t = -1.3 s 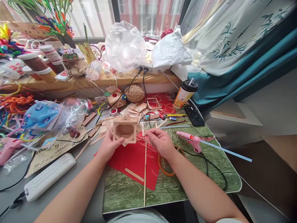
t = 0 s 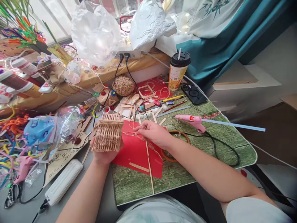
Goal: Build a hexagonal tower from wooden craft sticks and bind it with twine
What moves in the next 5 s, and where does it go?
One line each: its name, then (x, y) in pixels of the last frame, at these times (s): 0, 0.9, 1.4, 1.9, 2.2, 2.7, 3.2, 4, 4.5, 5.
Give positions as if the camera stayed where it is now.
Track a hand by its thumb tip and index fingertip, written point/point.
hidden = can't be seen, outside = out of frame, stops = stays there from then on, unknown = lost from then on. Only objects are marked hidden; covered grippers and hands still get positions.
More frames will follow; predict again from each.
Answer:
wooden craft stick tower: (108, 134) (101, 145) (108, 143) (114, 141) (118, 136) (120, 135) (120, 135) (123, 135) (92, 139) (92, 140)
loose length of jute twine: (146, 140) (150, 142) (150, 144) (151, 148) (152, 146) (152, 147) (153, 147) (152, 146) (145, 137) (144, 136)
left hand: (100, 135)/(114, 128) (106, 131)/(119, 134) unknown
right hand: (135, 131)/(143, 130) (136, 132)/(139, 131) (136, 131)/(135, 134) (137, 133)/(134, 136) (138, 131)/(138, 135) (138, 130)/(136, 133) (137, 128)/(137, 132) (139, 132)/(141, 127) (137, 127)/(138, 130) (139, 125)/(139, 127)

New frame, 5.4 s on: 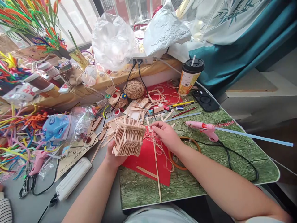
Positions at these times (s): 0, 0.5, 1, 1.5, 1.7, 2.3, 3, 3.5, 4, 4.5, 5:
wooden craft stick tower: (129, 138) (126, 131) (135, 139) (141, 151) (140, 154) (141, 157) (135, 142) (125, 141) (135, 149) (126, 136) (133, 142)
loose length of jute twine: (156, 142) (151, 142) (156, 155) (162, 163) (162, 165) (160, 163) (155, 159) (153, 153) (155, 141) (151, 147) (146, 154)
left hand: (114, 139)/(125, 133) (115, 133)/(125, 130) (133, 147)/(130, 131) (137, 165)/(130, 141) (137, 168)/(127, 144) (136, 176)/(120, 150) (134, 162)/(125, 137) (112, 141)/(125, 131) (127, 146)/(133, 136) (129, 147)/(118, 131) (135, 151)/(124, 135)
right hand: (151, 126)/(150, 127) (148, 129)/(150, 130) (142, 139)/(142, 132) (148, 159)/(143, 136) (148, 159)/(143, 137) (146, 148)/(142, 136) (142, 157)/(140, 135) (145, 139)/(147, 137) (163, 117)/(160, 118) (155, 126)/(155, 123) (145, 141)/(144, 144)

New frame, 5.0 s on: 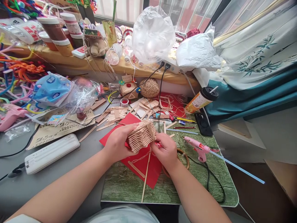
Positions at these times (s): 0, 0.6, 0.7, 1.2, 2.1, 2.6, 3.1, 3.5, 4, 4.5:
wooden craft stick tower: (142, 136) (128, 124) (128, 125) (134, 141) (134, 147) (135, 157) (137, 134) (127, 124) (133, 162) (140, 159)
loose length of jute twine: (149, 152) (152, 146) (151, 143) (153, 135) (150, 170) (155, 152) (149, 152) (145, 148) (145, 135) (143, 134)
left hand: (138, 145)/(138, 127) (119, 122)/(125, 114) (116, 122)/(125, 114) (121, 134)/(136, 128) (123, 139)/(138, 137) (131, 149)/(139, 140) (132, 130)/(137, 123) (115, 119)/(125, 112) (129, 152)/(141, 145) (138, 150)/(140, 143)
right hand: (152, 140)/(150, 142) (171, 126)/(171, 130) (171, 125)/(172, 126) (148, 148)/(149, 126) (144, 155)/(140, 136) (157, 135)/(151, 136) (171, 128)/(167, 130) (173, 125)/(178, 123) (154, 143)/(147, 133) (150, 141)/(150, 142)

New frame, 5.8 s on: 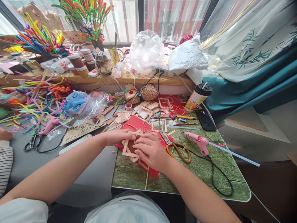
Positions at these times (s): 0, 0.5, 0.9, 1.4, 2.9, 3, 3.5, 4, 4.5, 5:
wooden craft stick tower: (135, 146) (124, 134) (118, 129) (126, 137) (131, 137) (129, 139) (129, 138) (129, 139) (129, 139) (127, 140)
loose length of jute twine: (142, 130) (144, 142) (143, 142) (143, 152) (145, 126) (145, 127) (152, 135) (150, 134) (153, 152) (152, 152)
left hand: (136, 138)/(139, 137) (116, 127)/(124, 128) (111, 123)/(118, 121) (116, 126)/(126, 127) unknown
right hand: (136, 152)/(131, 151) (154, 132)/(155, 130) (156, 135)/(156, 131) (137, 155)/(143, 126) (142, 143)/(142, 130) (141, 145)/(140, 130) (148, 137)/(150, 139) (153, 136)/(152, 143) (146, 138)/(143, 137) (127, 136)/(127, 137)

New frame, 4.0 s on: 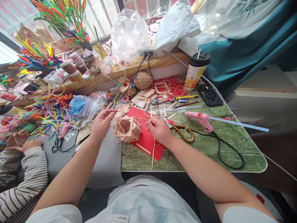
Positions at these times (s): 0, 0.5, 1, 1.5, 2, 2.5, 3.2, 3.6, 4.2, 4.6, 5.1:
wooden craft stick tower: (127, 129) (127, 129) (125, 131) (129, 128) (130, 129) (131, 129) (130, 128) (129, 127) (121, 121) stops
loose length of jute twine: (145, 121) (148, 136) (148, 137) (153, 130) (155, 135) stops
left hand: (115, 112)/(117, 112) (112, 133)/(112, 129) (126, 143)/(126, 138) (126, 142)/(124, 140) (123, 138)/(126, 138) (123, 137)/(126, 138) (131, 143)/(131, 133) (131, 135)/(132, 134) (110, 127)/(117, 125) (119, 127)/(119, 123) (126, 127)/(123, 123)
right hand: (146, 122)/(148, 129) (139, 125)/(136, 124) (124, 127)/(124, 127) (132, 114)/(131, 115) (134, 119)/(132, 120) (138, 117)/(136, 118) (139, 112)/(137, 113) (139, 112)/(137, 113) (136, 119)/(135, 119) stops

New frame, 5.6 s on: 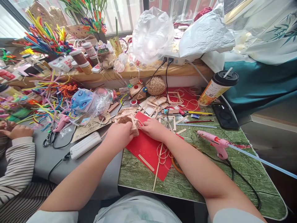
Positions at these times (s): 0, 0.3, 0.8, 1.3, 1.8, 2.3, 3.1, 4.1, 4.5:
wooden craft stick tower: (128, 125) (127, 124) (126, 123) (130, 123) (129, 123) (125, 120) (130, 116) (136, 114) (127, 114)
left hand: (131, 133)/(128, 132) (127, 132)/(122, 132) (125, 129)/(125, 125) (130, 130)/(128, 122) (129, 130)/(127, 122) (121, 125)/(121, 117) (121, 119)/(125, 113) (120, 115)/(133, 112) (112, 115)/(119, 109)
right hand: (142, 129)/(141, 129) (141, 129)/(139, 130) (144, 124)/(144, 129) (144, 123)/(145, 130) (142, 124)/(143, 130) (141, 127)/(140, 132) (141, 126)/(141, 132) (140, 129)/(140, 126) (140, 125)/(141, 128)

